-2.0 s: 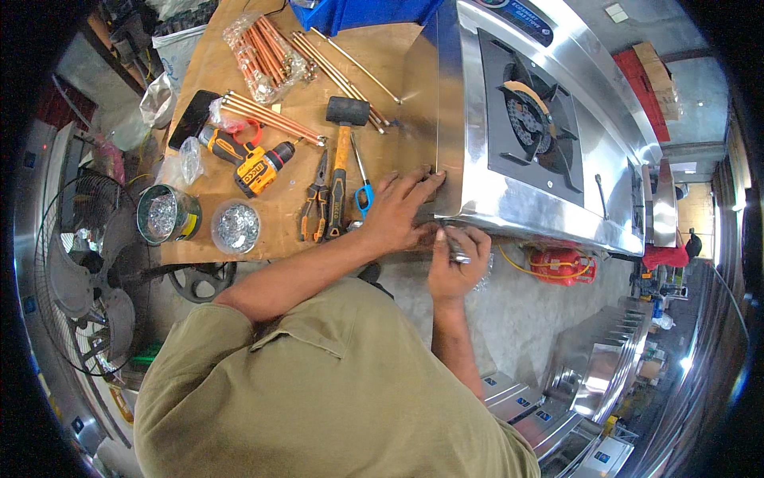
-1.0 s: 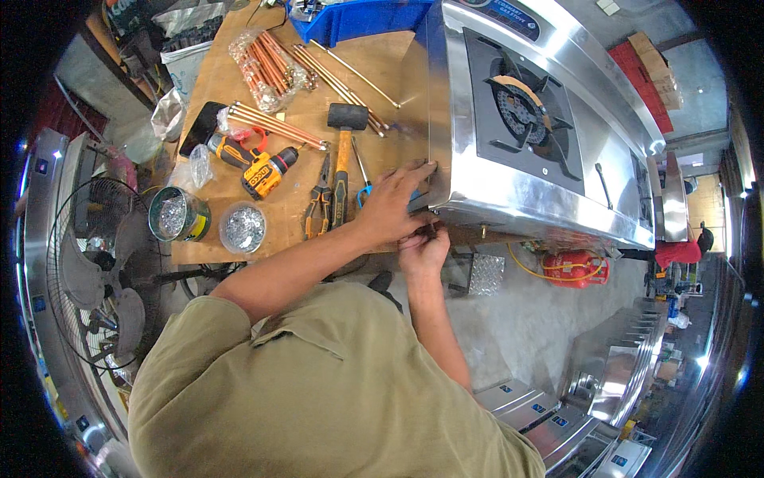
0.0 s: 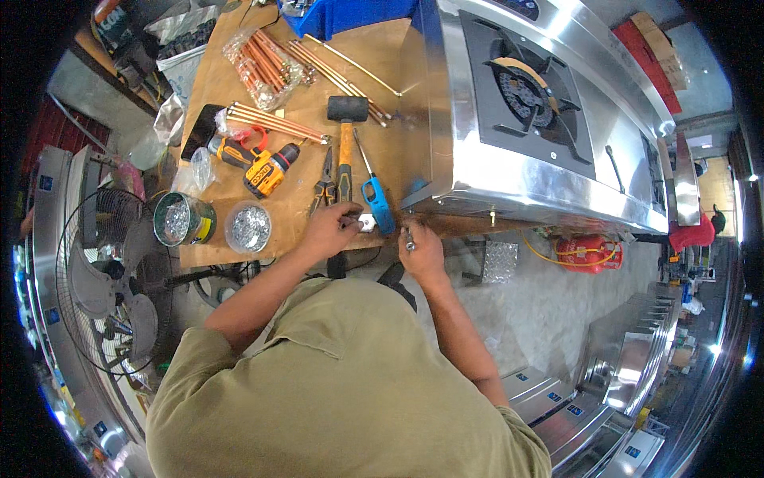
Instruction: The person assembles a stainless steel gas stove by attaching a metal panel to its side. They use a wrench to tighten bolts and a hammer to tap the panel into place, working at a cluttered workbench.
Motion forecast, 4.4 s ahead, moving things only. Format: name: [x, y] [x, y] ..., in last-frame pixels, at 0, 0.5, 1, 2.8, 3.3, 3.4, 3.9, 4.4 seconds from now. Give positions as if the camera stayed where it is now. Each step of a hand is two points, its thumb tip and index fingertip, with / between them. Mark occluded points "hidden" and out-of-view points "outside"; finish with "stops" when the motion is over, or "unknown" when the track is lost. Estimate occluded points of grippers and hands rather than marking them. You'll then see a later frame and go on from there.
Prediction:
chrome ratchet wrench: [408, 240] [433, 223] [444, 222] [440, 224] [419, 223] [400, 228] [450, 224] [392, 224]
left hand: [360, 225]/[357, 209] [340, 235]/[337, 220] [338, 230]/[335, 214] [339, 230]/[334, 216] [332, 224]/[328, 209] [340, 221]/[335, 206] [327, 222]/[323, 208] [339, 222]/[335, 206]
right hand: [402, 234]/[403, 225] [418, 220]/[422, 215] [434, 219]/[437, 211] [426, 220]/[434, 210] [411, 222]/[414, 215] [402, 229]/[403, 216] [435, 220]/[442, 213] [397, 224]/[399, 216]

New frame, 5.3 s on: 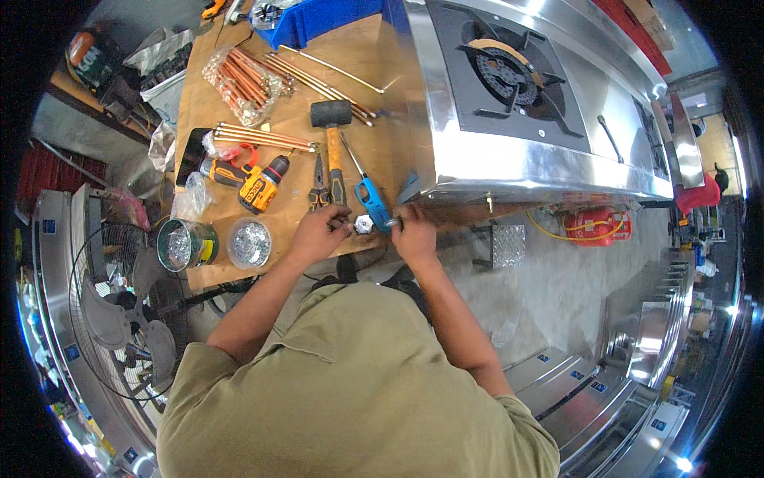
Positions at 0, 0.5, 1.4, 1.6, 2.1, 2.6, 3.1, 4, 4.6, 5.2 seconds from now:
chrome ratchet wrench: [396, 222] [442, 226] [589, 270] [645, 240] [659, 207] [658, 202] [648, 209] [615, 201] [567, 224] [481, 260]
left hand: [350, 228]/[345, 213] [341, 209]/[331, 192] [378, 108]/[348, 102] [386, 107]/[353, 106] [597, 136]/[590, 125] [596, 133]/[585, 127] [594, 130]/[582, 125] [587, 129]/[576, 122] [686, 291]/[684, 280] [673, 354]/[680, 337]
right hand: [395, 219]/[399, 213] [430, 228]/[434, 221] [581, 265]/[582, 266] [637, 235]/[638, 235] [652, 205]/[654, 202] [654, 200]/[653, 197] [643, 207]/[643, 204] [614, 200]/[612, 197] [555, 240]/[554, 240] [489, 263]/[480, 254]

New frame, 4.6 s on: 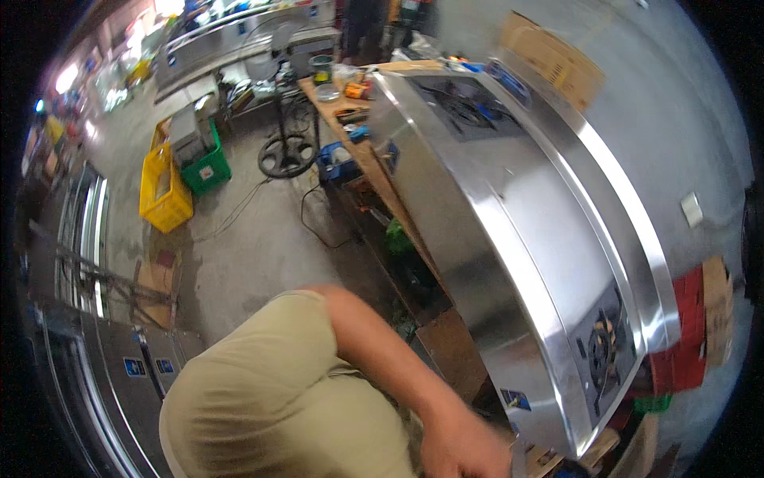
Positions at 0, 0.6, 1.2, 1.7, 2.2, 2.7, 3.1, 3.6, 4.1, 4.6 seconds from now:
chrome ratchet wrench: [433, 354] [352, 248] [357, 117] [357, 106] stops
plastic bag of chrome knobs: hidden [455, 68] [455, 68] [455, 68] [455, 68] [466, 83] [455, 64] [409, 75] [412, 73] [417, 74]
left hand: outside [232, 327]/[283, 352] [320, 94]/[348, 97] [331, 46]/[348, 46] [394, 42]/[411, 42] [454, 82]/[455, 75] [454, 55]/[452, 52] [395, 79]/[385, 76] [396, 82]/[398, 84] [402, 84]/[407, 84]
right hand: [414, 399]/[414, 401] [351, 259]/[357, 255] [352, 127]/[358, 122] [363, 72]/[370, 68] [425, 72]/[431, 72] [422, 80]/[431, 82] [424, 82]/[432, 83] [423, 83]/[431, 81] stops

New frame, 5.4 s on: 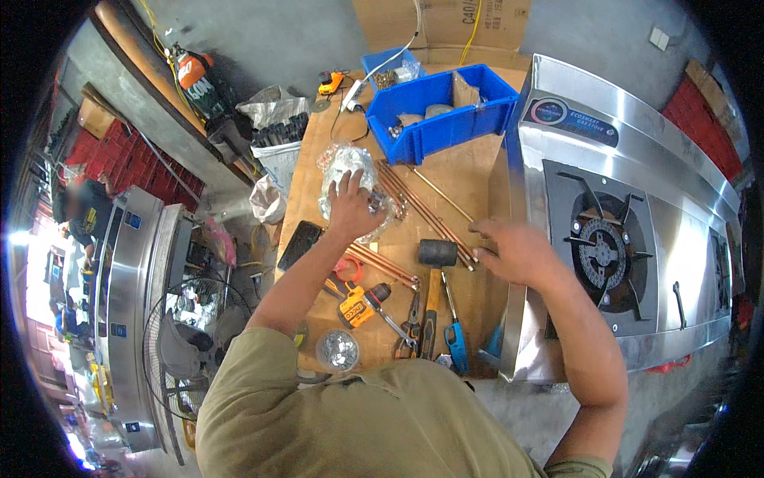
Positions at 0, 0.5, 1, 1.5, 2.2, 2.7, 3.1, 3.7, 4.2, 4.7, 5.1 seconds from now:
chrome stove knob: hidden [452, 262] [558, 432] [552, 374] [547, 371] [540, 366] [542, 368] [540, 371] [539, 373] [547, 375] [548, 376]
chrome stove knob: hidden [444, 256] [431, 348] [550, 344] [540, 346] [543, 352] [542, 357] [545, 365] stops
left hand: [377, 211]/[363, 194] [442, 263]/[441, 248] [428, 348]/[441, 318] [567, 349]/[559, 322] [559, 346]/[549, 321] [560, 351]/[551, 328] [559, 355]/[550, 330] [561, 363]/[550, 339] stops
right hand: [480, 254]/[477, 229] [457, 278]/[450, 237] [542, 419]/[548, 395] [542, 372]/[547, 360] [540, 369]/[541, 353] [528, 364]/[531, 354] [532, 368]/[535, 358] [532, 370]/[535, 359] [530, 374]/[532, 361] [534, 380]/[537, 366] [539, 377]/[538, 365]

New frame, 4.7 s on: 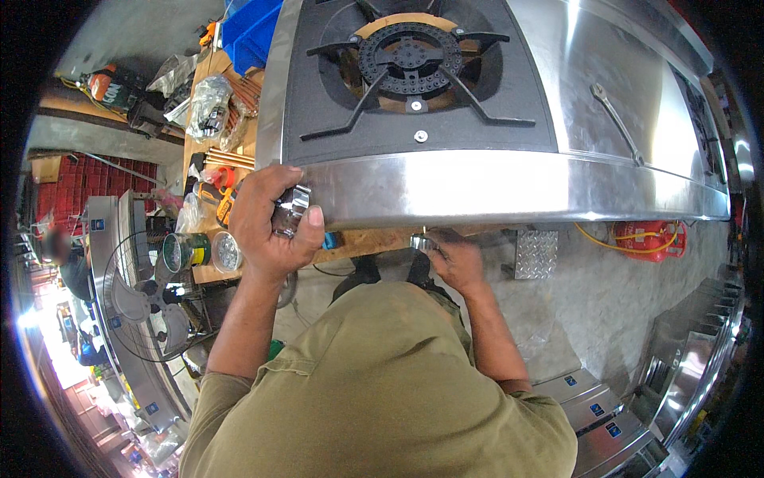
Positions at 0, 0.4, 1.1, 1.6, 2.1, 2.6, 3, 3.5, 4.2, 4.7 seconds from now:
chrome stove knob: [291, 210] [293, 210] [292, 211] [296, 208] [296, 204] [323, 270] [438, 328] [674, 260] [681, 231] [683, 227]
left hand: [320, 206]/[292, 173] [321, 206]/[293, 173] [323, 207]/[296, 174] [325, 203]/[299, 175] [326, 198]/[301, 171] [351, 261]/[335, 224] [422, 323]/[436, 286] [254, 137]/[229, 128] [206, 157]/[191, 162] [206, 161]/[192, 165]
right hand: [424, 253]/[427, 235] [429, 249]/[427, 233] [425, 249]/[429, 232] [424, 248]/[429, 226] [422, 242]/[432, 220] [433, 263]/[444, 236] [434, 294]/[431, 278] [657, 240]/[652, 239] [666, 227]/[661, 221] [669, 225]/[664, 216]

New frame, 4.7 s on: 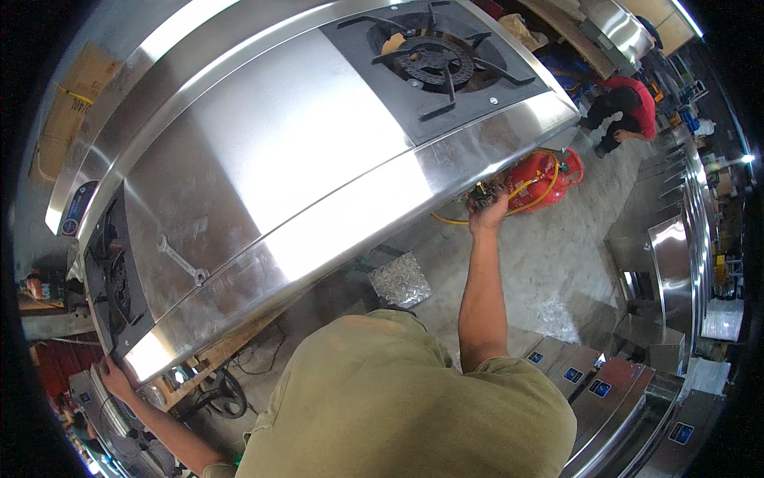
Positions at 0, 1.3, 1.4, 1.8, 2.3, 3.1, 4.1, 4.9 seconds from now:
left hand: [105, 354]/[103, 356] [107, 358]/[102, 361] [106, 356]/[102, 359] [108, 351]/[102, 353] [143, 415]/[141, 418] [139, 396]/[135, 394] [137, 365]/[138, 364] [142, 366]/[141, 363]
right hand: [501, 186]/[488, 180] [505, 180]/[494, 167] [503, 178]/[491, 167] [507, 188]/[488, 175] [415, 298]/[417, 302] [277, 374]/[281, 360] [121, 365]/[115, 351] [119, 363]/[113, 348]

